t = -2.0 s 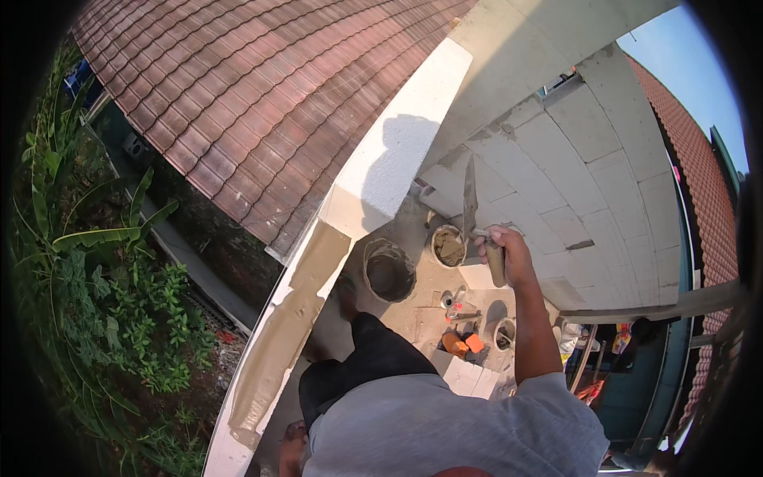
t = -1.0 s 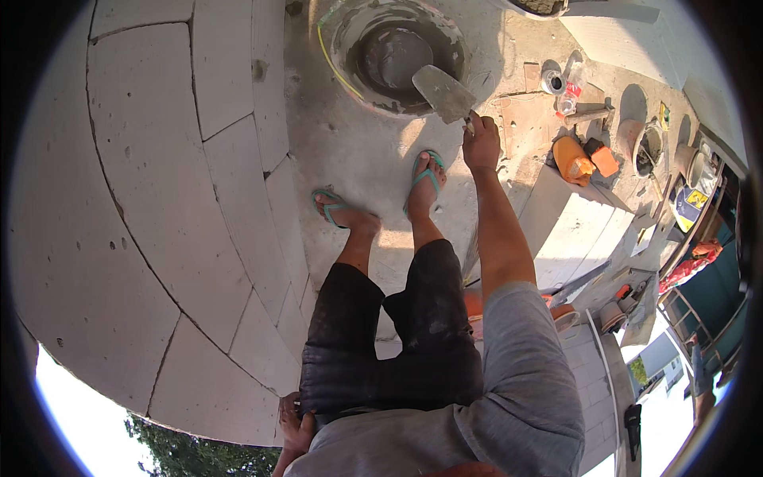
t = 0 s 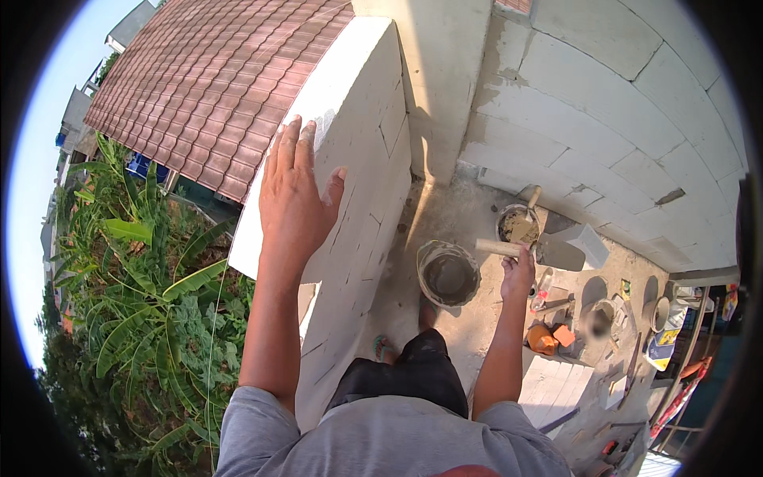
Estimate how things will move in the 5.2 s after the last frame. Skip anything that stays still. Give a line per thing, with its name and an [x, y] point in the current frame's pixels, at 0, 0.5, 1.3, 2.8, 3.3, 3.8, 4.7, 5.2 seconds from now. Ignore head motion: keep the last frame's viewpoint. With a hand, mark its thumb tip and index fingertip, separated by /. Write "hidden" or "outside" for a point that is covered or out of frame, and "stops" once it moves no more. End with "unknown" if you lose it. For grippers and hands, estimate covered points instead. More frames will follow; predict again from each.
steel trowel with wooden handle: [539, 252] [501, 106] [464, 92] [502, 221] [265, 119] [179, 142] [199, 182] [318, 185]
left hand: [337, 173]/[314, 127] [324, 162]/[302, 121] [326, 160]/[301, 121] [325, 311]/[287, 269] [287, 292]/[239, 270] [299, 283]/[246, 261] [302, 284]/[246, 261] [300, 327]/[268, 301]
right hand: [526, 246]/[519, 241] [491, 87]/[481, 88] [451, 78]/[448, 82] [501, 228]/[495, 236] [269, 132]/[284, 143] [183, 163]/[208, 146] [195, 197]/[220, 191] [330, 201]/[360, 204]

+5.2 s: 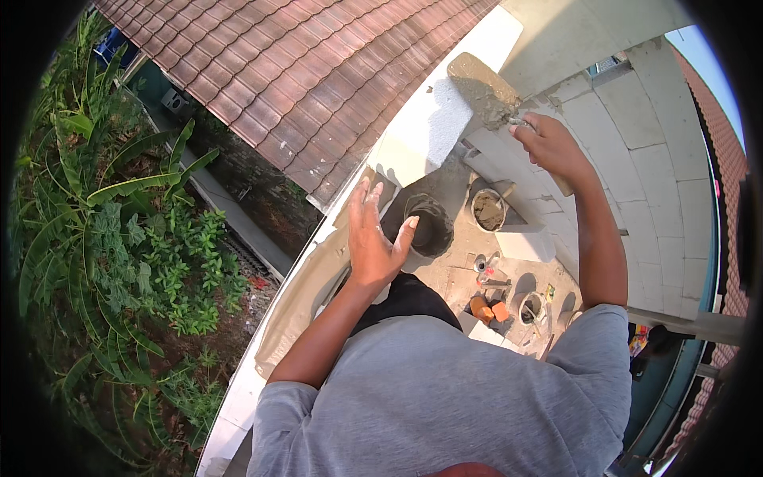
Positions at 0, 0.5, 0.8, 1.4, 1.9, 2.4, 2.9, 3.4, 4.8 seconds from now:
steel trowel with wooden handle: [501, 110] [472, 149] [526, 199] [475, 257] [482, 291] [469, 309] [473, 305] [463, 269] [390, 372]
orange mortar bucket with yellow handle: [427, 227] [427, 227] [427, 227] [427, 227] [427, 227] [427, 227] [431, 231] [461, 252] [382, 411]
left hand: [412, 219]/[379, 185] [379, 297]/[369, 275] [366, 337]/[356, 322] [378, 358]/[358, 350] [379, 335]/[361, 330] [405, 242]/[390, 247] [410, 235]/[401, 235] [431, 261]/[419, 245] [376, 405]/[354, 403]
right hand: [515, 126]/[524, 138] [504, 164]/[516, 174] [523, 232]/[522, 232] [472, 265]/[476, 263] [477, 301]/[475, 304] [472, 319]/[463, 322] [472, 320]/[473, 319] [469, 280]/[471, 275] [403, 379]/[399, 372]

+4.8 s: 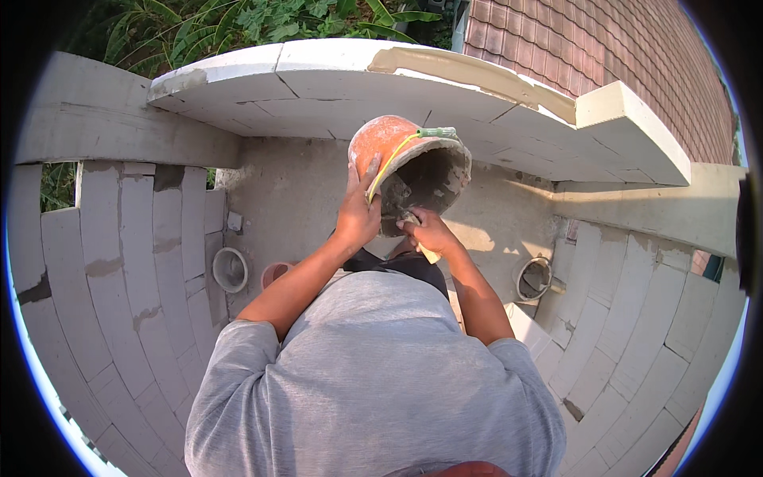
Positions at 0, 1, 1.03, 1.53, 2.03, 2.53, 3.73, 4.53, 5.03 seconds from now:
steel trowel with wooden handle: [402, 209] [373, 136] [369, 129] [318, 46] [379, 59] [402, 73] [364, 82] [316, 75] [462, 93]
orange mortar bucket with yellow handle: [409, 169] [232, 142] [227, 143] [222, 198] [226, 211] [215, 204] [216, 190] [214, 190] [219, 179]
left hand: [376, 191]/[377, 158] [242, 183]/[240, 178] [237, 185]/[236, 180] [228, 235]/[227, 235] [224, 244]/[225, 242] [212, 240]/[215, 237] [206, 219]/[210, 217] [205, 217]/[206, 214] [206, 208]/[208, 205]
right hand: [401, 226]/[402, 223] [390, 137]/[409, 149] [385, 130]/[404, 141] [339, 57]/[350, 53] [393, 79]/[400, 70] [402, 99]/[416, 92] [327, 97]/[346, 104] [329, 104]/[338, 90] [467, 127]/[478, 109]

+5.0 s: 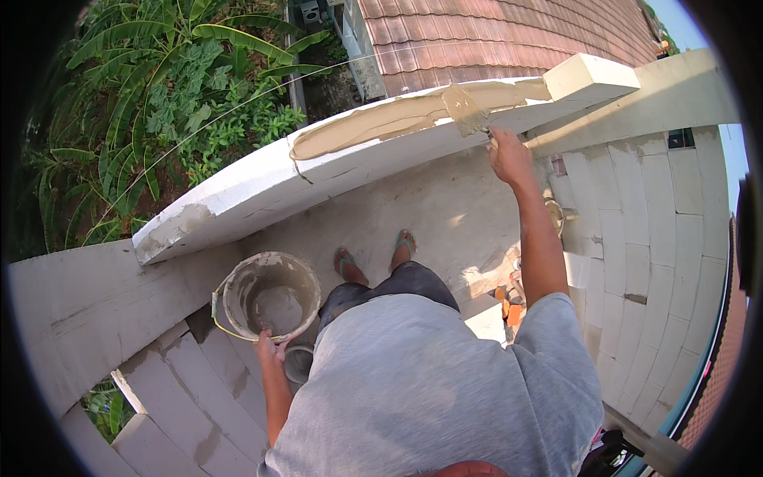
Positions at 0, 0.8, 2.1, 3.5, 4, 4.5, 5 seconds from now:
steel trowel with wooden handle: [472, 119] [536, 111] [404, 241] [344, 269] [399, 220] [486, 167] [556, 103]
orange mortar bucket with yellow handle: [271, 298] [314, 272] [341, 249] [320, 243] [326, 226] [334, 215] [329, 239]
left hand: [268, 330]/[266, 326] [303, 309]/[301, 304] [333, 285]/[311, 271] [319, 287]/[295, 273] [317, 274]/[304, 267] [341, 270]/[327, 265] [345, 283]/[333, 282]
right hand: [491, 147]/[492, 128] [527, 129]/[529, 130] [427, 255]/[432, 250] [361, 276]/[363, 269] [419, 225]/[434, 217] [510, 176]/[514, 172] [569, 120]/[572, 129]

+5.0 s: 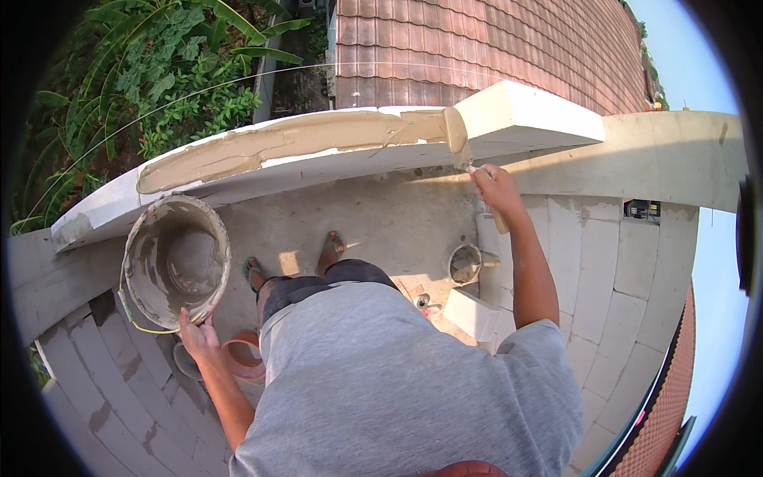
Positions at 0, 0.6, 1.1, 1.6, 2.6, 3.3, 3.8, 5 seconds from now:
steel trowel with wooden handle: [461, 145] [491, 135] [532, 146] [517, 148] [488, 152] [521, 133] [422, 243] [354, 254]
orange mortar bucket with yellow handle: [178, 262] [184, 284] [204, 276] [213, 276] [233, 268] [263, 258] [301, 246] [362, 241]
left hand: [182, 308]/[179, 303] [185, 324]/[180, 321] [202, 316]/[197, 312] [207, 315]/[201, 311] [219, 306]/[211, 300] [243, 292]/[235, 283] [273, 270]/[266, 257] [338, 231]/[334, 229]
right hand: [472, 170]/[477, 181] [507, 142]/[506, 158] [542, 159]/[533, 171] [531, 163]/[524, 174] [507, 162]/[504, 174] [541, 144]/[535, 161] [437, 261]/[438, 263] [311, 340]/[311, 342]

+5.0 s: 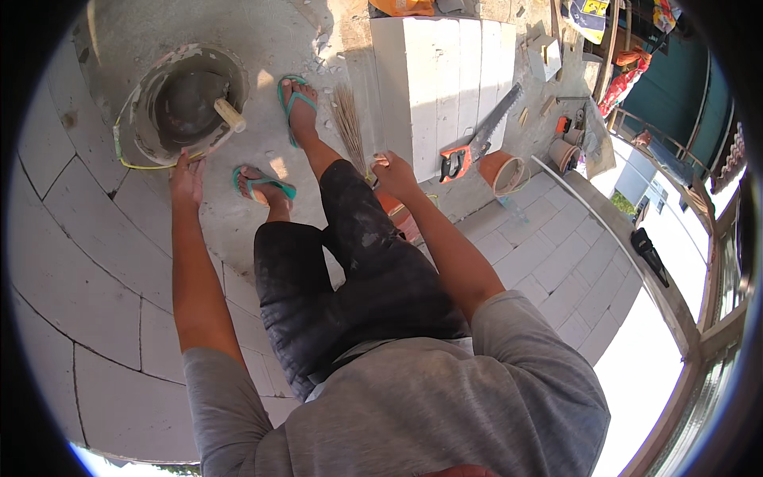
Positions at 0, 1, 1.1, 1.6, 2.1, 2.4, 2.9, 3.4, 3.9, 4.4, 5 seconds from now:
orange mortar bucket with yellow handle: [186, 105] [177, 121] stops
long white aerated concrete block: [390, 89] [393, 120] [381, 120] [388, 94] [424, 148] [440, 118] [435, 111] [432, 118] [426, 122] [439, 178] [357, 346]
left hand: [184, 150]/[188, 147] [255, 266]/[243, 254] [258, 264]/[245, 251] [250, 259]/[236, 246] [250, 292]/[235, 276] [256, 294]/[244, 281] [257, 300]/[246, 288] [278, 276]/[264, 262] [309, 245]/[288, 228] [379, 217]/[389, 151] [373, 410]/[323, 435]
right hand: [374, 168]/[379, 159] [402, 179]/[400, 178] [388, 181]/[385, 182] [368, 177]/[407, 157] [446, 217]/[479, 169] [477, 144]/[494, 99] [467, 140]/[505, 79] [471, 175]/[497, 115] [465, 176]/[483, 139] [512, 251]/[523, 193] [571, 397]/[474, 475]

